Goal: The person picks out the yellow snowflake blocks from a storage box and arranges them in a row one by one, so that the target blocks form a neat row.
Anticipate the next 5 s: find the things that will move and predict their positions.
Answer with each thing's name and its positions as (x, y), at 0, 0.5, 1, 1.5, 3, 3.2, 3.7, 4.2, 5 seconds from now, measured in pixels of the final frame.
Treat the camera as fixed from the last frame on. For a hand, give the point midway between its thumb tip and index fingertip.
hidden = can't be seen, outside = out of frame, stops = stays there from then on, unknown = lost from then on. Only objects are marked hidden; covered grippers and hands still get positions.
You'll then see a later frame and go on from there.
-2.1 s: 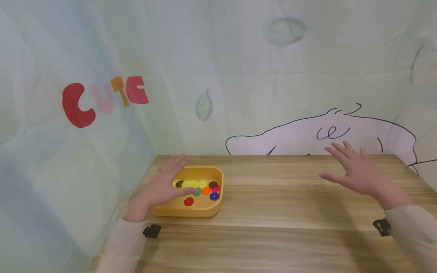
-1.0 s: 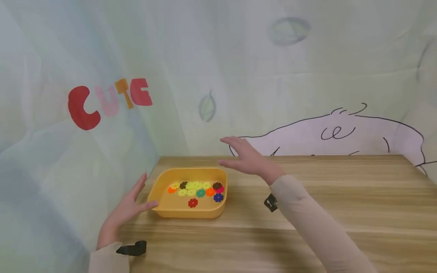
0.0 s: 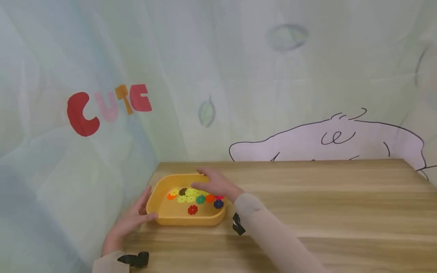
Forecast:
yellow snowflake block: hidden hidden hidden hidden (208, 176) (220, 167) (242, 170) (245, 178) (245, 182)
right hand: (186, 176) (189, 184) (192, 185) (196, 190) (197, 177) (208, 169) (231, 170) (235, 178) (236, 183)

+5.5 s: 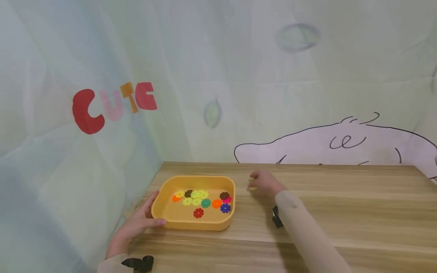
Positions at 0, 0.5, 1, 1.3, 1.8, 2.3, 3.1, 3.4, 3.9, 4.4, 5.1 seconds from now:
right hand: (240, 180) (218, 167) (193, 181) (184, 190) (185, 198) (187, 200) (187, 202) (187, 203) (187, 202) (187, 203) (186, 206)

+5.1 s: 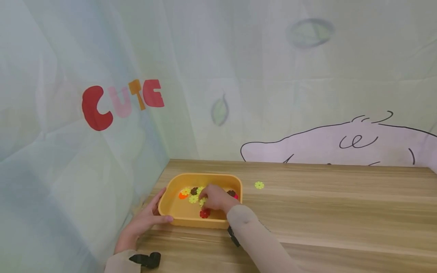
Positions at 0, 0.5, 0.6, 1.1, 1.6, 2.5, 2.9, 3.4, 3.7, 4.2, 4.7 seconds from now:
yellow snowflake block: (203, 202) (204, 202) (204, 202) (202, 195) (219, 177) (271, 177) (272, 182) (270, 184) stops
right hand: (193, 204) (193, 204) (193, 204) (191, 197) (208, 178) (259, 177) (261, 183) (260, 185) (260, 186) (257, 179) (233, 164)

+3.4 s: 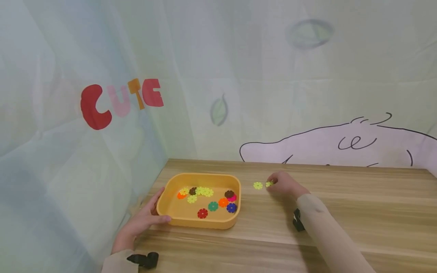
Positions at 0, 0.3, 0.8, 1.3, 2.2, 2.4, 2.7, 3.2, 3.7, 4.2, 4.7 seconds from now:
orange-yellow plastic storage box: (199, 201) (199, 201) (199, 201) (199, 201) (202, 204) (203, 206) stops
yellow snowflake block: (200, 190) (200, 190) (200, 190) (200, 190) (200, 190) (200, 190) (200, 190) (200, 190) (199, 194) (198, 198) (199, 199)
right hand: (259, 186) (259, 186) (256, 180) (232, 164) (195, 171) (193, 169) (189, 177) (189, 189) (193, 196) (192, 200) (194, 202)

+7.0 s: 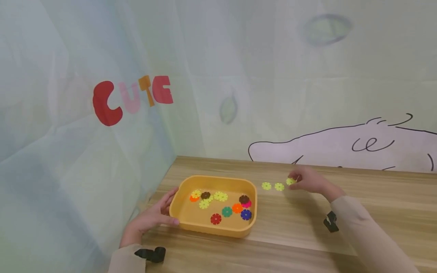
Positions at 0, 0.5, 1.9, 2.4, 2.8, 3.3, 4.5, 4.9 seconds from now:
right hand: (278, 182) (281, 188) (253, 173) (222, 181) (211, 187) (207, 193) (209, 202) (210, 196)

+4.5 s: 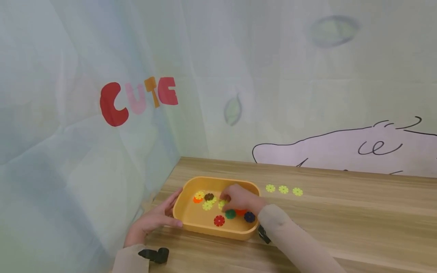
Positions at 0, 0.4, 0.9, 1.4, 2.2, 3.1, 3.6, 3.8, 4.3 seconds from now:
yellow snowflake block: (223, 202) (224, 196) (246, 183) (282, 176) (309, 186) (310, 191) stops
right hand: (213, 204) (213, 198) (234, 185) (268, 178) (296, 186) (298, 192) (297, 192) (298, 192) (291, 180)

